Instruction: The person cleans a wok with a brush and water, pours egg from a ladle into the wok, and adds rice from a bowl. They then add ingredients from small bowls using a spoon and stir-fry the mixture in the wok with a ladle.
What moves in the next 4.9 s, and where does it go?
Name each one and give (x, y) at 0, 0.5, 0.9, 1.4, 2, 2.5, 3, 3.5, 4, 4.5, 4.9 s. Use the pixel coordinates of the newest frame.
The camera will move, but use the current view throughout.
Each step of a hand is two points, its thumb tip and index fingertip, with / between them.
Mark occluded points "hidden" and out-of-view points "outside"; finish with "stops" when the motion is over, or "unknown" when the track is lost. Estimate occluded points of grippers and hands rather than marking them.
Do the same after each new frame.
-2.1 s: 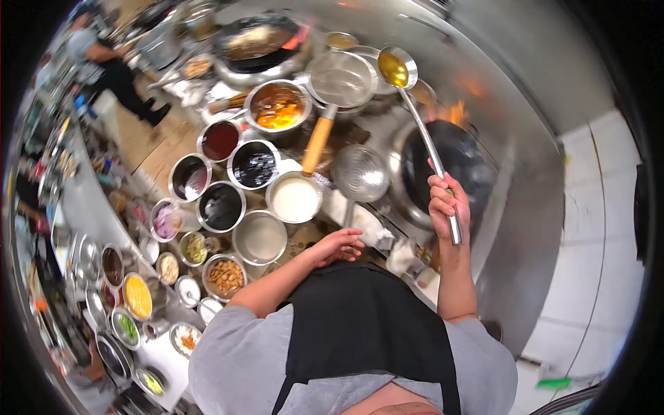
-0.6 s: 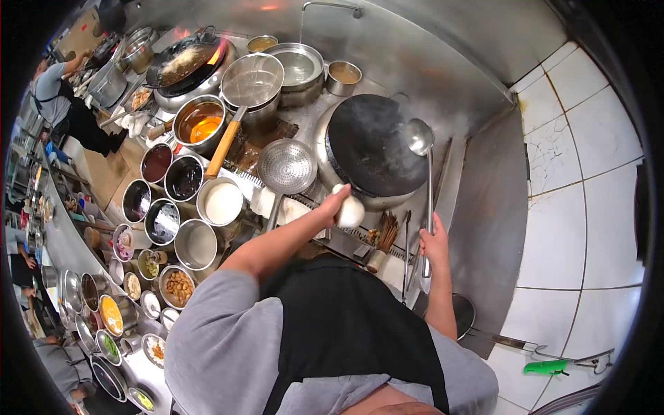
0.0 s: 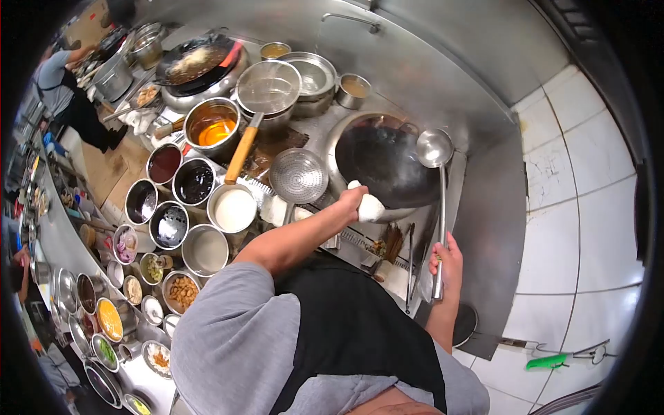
long steel ladle: (443, 197) (400, 123) (336, 65) (402, 113) (426, 209) (306, 124) (242, 134) (362, 122) (415, 188) (424, 124) (423, 153)
black wok: (390, 162) (344, 112) (320, 70) (352, 97) (389, 159) stops
folded white cloth: (368, 205) (330, 156) (322, 129) (353, 170) (374, 211) (360, 245) (349, 251) stops
left hand: (367, 189)/(368, 190) (325, 138)/(334, 140) (311, 113)/(328, 113) (349, 153)/(362, 154) (375, 196)/(371, 195) (362, 253)/(354, 231) (292, 246)/(292, 235) (308, 248)/(312, 239) (303, 239)/(308, 230) (282, 245)/(283, 234) (257, 288)/(252, 276)
right hand: (439, 244)/(445, 230) (419, 174)/(413, 160) (344, 107)/(350, 89) (401, 169)/(415, 146) (427, 257)/(438, 232) (329, 160)/(323, 139) (262, 165)/(263, 143) (374, 188)/(378, 170) (407, 219)/(418, 211) (402, 165)/(424, 152) (427, 161)/(424, 169)

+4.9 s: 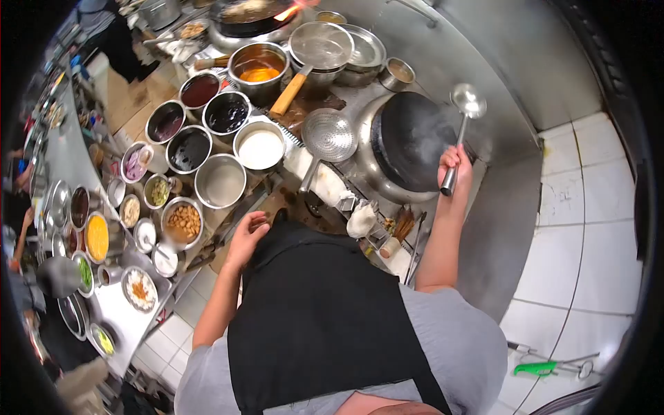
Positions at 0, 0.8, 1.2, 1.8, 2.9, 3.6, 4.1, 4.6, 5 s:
long steel ladle: (461, 135) (99, 225) (94, 252) (93, 261) (86, 267) (56, 287) (323, 178) (443, 189) (432, 181)
steel rice bowl: (139, 289) (139, 289) (139, 290) (129, 298) (108, 307) (70, 258) (205, 151) (340, 193) (342, 161)
left hand: (268, 226)/(265, 213) (150, 305)/(148, 305) (141, 306)/(144, 311) (136, 316)/(137, 320) (118, 326)/(117, 327) (77, 274)/(79, 279) (191, 184)/(187, 184) (317, 206)/(314, 204) (319, 169)/(315, 170)
right hand: (463, 143)/(459, 149) (142, 245)/(133, 228) (121, 275)/(114, 254) (109, 271)/(108, 261) (101, 276)/(101, 267) (74, 293)/(78, 298) (349, 256)/(338, 224) (429, 220)/(436, 207) (423, 208)/(428, 197)

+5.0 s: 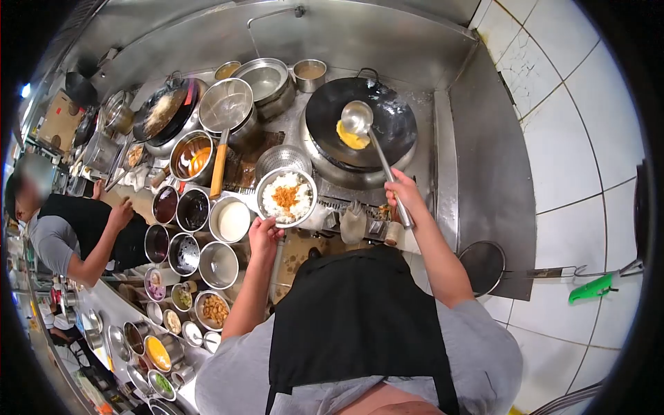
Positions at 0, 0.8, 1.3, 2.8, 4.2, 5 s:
long steel ladle: (381, 156) (383, 142) (381, 155) (163, 365) (163, 300) (402, 159)
steel rice bowl: (286, 197) (288, 185) (284, 188) (187, 393) (155, 286) (298, 204)
left hand: (272, 217)/(269, 220) (273, 204)/(269, 206) (270, 207)/(266, 210) (202, 404)/(203, 406) (165, 307)/(163, 310) (282, 224)/(278, 227)
right hand: (386, 187)/(390, 170) (382, 171)/(392, 160) (378, 192)/(391, 173) (189, 367)/(177, 357) (236, 336)/(219, 321) (405, 200)/(409, 178)

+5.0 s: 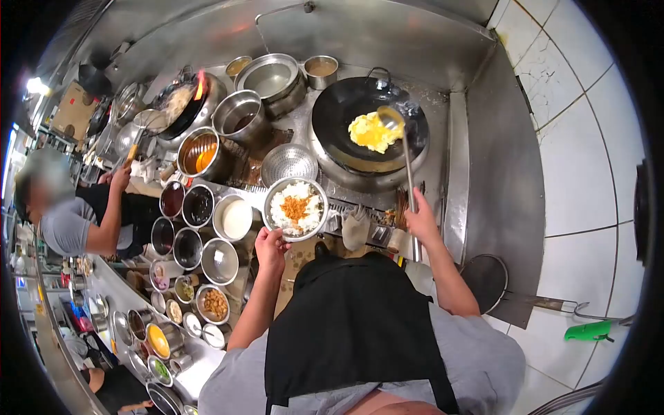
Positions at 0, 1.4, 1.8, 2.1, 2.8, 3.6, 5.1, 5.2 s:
long steel ladle: (408, 166) (381, 169) (385, 154) (414, 158) (379, 172) (385, 149) (389, 152) (372, 164)
steel rice bowl: (296, 209) (300, 184) (304, 183) (299, 186) (299, 185) (298, 184) (290, 189) (288, 187)
left hand: (279, 228)/(275, 231) (283, 201)/(278, 205) (286, 199)/(280, 203) (283, 202)/(277, 207) (282, 201)/(276, 204) (281, 201)/(278, 203) (276, 207)/(271, 209) (274, 205)/(270, 208)
right hand: (408, 209)/(415, 187) (401, 225)/(404, 202) (399, 204)/(401, 182) (412, 206)/(417, 185) (402, 218)/(402, 196) (400, 201)/(403, 179) (404, 216)/(411, 195) (399, 224)/(403, 202)

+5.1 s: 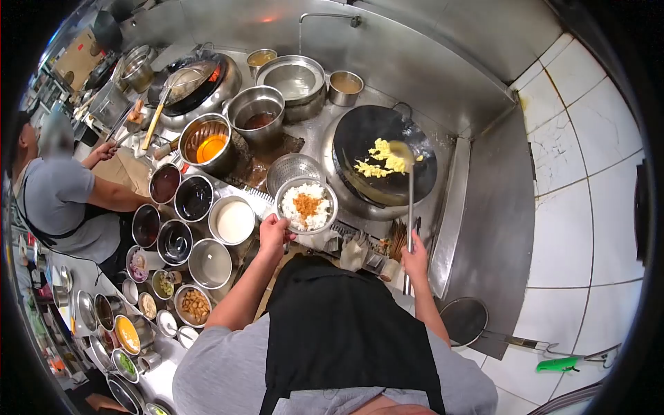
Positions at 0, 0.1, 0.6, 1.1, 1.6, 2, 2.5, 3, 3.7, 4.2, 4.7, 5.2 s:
long steel ladle: (411, 192) (395, 200) (386, 192) (397, 196) (411, 184) (426, 212) (397, 205) (404, 204) (378, 251) stops
steel rice bowl: (306, 205) (305, 204) (306, 196) (315, 193) (339, 167) (378, 132) (376, 142) (315, 162) (233, 323) (186, 385) (156, 389) (155, 392)
left hand: (288, 221)/(283, 223) (286, 219)/(282, 221) (289, 207)/(285, 208) (296, 204)/(292, 206) (326, 175)/(320, 178) (365, 146)/(366, 142) (355, 151)/(358, 146) (299, 178)/(299, 179) (237, 350)/(235, 347) (198, 390)/(198, 388) (169, 412)/(169, 409) (171, 413)/(173, 414)
right hand: (405, 250)/(415, 232) (401, 257)/(408, 238) (395, 245)/(401, 226) (398, 253)/(406, 233) (406, 236)/(411, 222) (416, 282)/(426, 264) (401, 266)/(409, 246) (405, 263)/(412, 244) (294, 315)/(274, 299) (245, 368)/(229, 355) (207, 411)/(211, 410) (190, 399)/(191, 394)

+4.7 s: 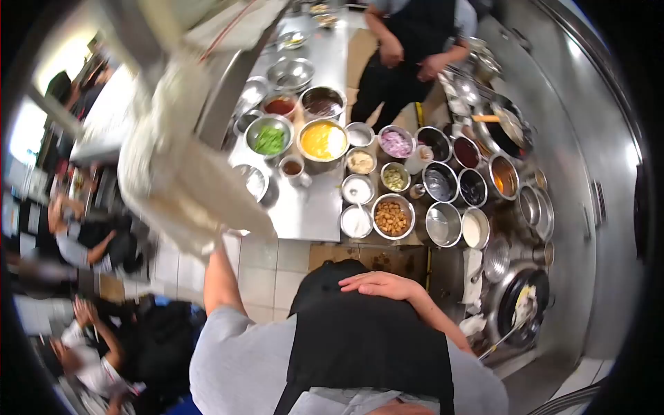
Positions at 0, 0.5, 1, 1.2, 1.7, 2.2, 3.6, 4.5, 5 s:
small steel vegetable bowl: (201, 190) (198, 180) (365, 206) (458, 239) (547, 304) (540, 304) (238, 173) stops
left hand: (215, 203)/(220, 203) (216, 207)/(215, 209) (334, 209)/(327, 209) (426, 231)/(422, 229) (451, 293)/(454, 291) (379, 282)/(382, 274) (287, 204)/(293, 203) (489, 294)/(483, 279) (546, 253)/(545, 232)
right hand: (362, 290)/(347, 290) (353, 261)/(344, 255) (403, 252)/(402, 231) (457, 276)/(461, 267) (536, 318)/(532, 311) (532, 315)/(529, 309) (384, 231)/(372, 221) (504, 334)/(499, 324) (530, 321)/(529, 315)

